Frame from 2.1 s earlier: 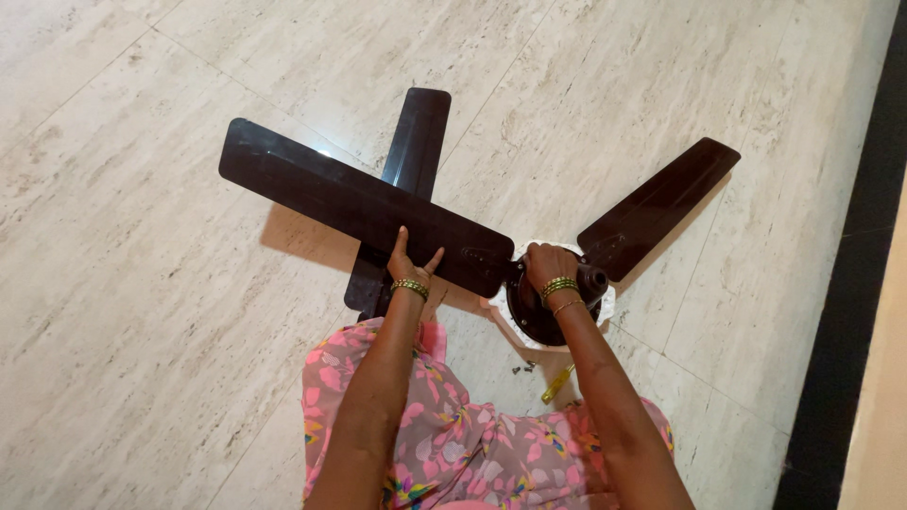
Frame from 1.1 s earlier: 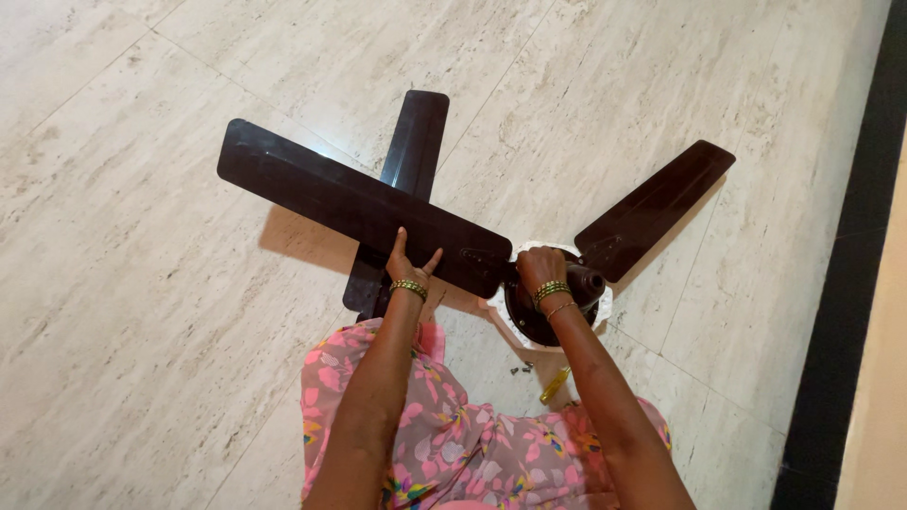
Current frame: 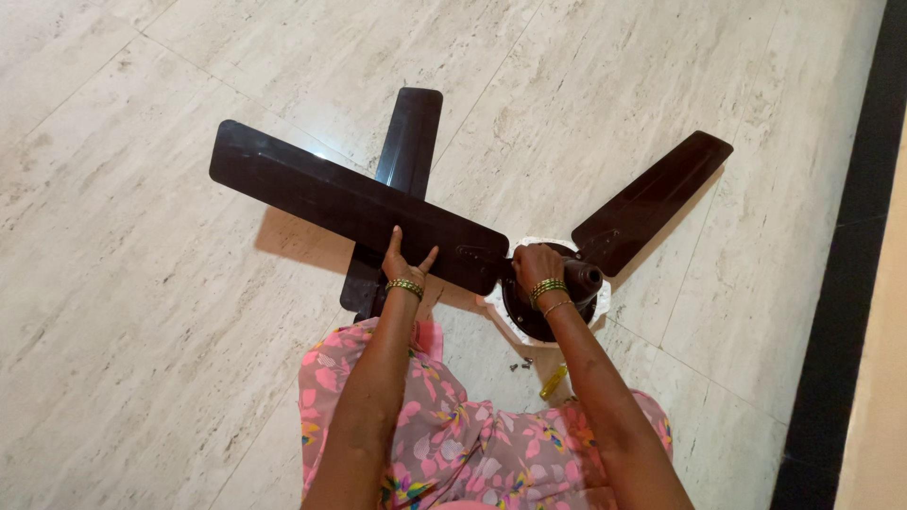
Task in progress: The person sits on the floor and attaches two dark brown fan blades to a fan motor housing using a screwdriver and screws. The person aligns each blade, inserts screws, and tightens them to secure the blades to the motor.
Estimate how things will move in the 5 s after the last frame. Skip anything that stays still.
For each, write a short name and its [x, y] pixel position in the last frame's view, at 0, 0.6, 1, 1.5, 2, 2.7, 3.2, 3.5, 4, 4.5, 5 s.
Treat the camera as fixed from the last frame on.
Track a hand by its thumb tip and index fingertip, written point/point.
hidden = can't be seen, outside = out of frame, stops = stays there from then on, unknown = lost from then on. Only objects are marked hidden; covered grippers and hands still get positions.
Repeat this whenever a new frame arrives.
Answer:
small metal screw: [527, 363] [527, 363] [527, 363] [527, 363] [527, 363] [520, 371] [520, 343] [516, 288] hidden hidden hidden
right hand: [513, 262]/[518, 263] [523, 261]/[525, 266] [503, 349]/[505, 351] [541, 362]/[536, 357] [541, 364]/[540, 365] [513, 374]/[526, 373] [519, 349]/[521, 342] [519, 291]/[520, 283] [515, 279]/[510, 278] stops

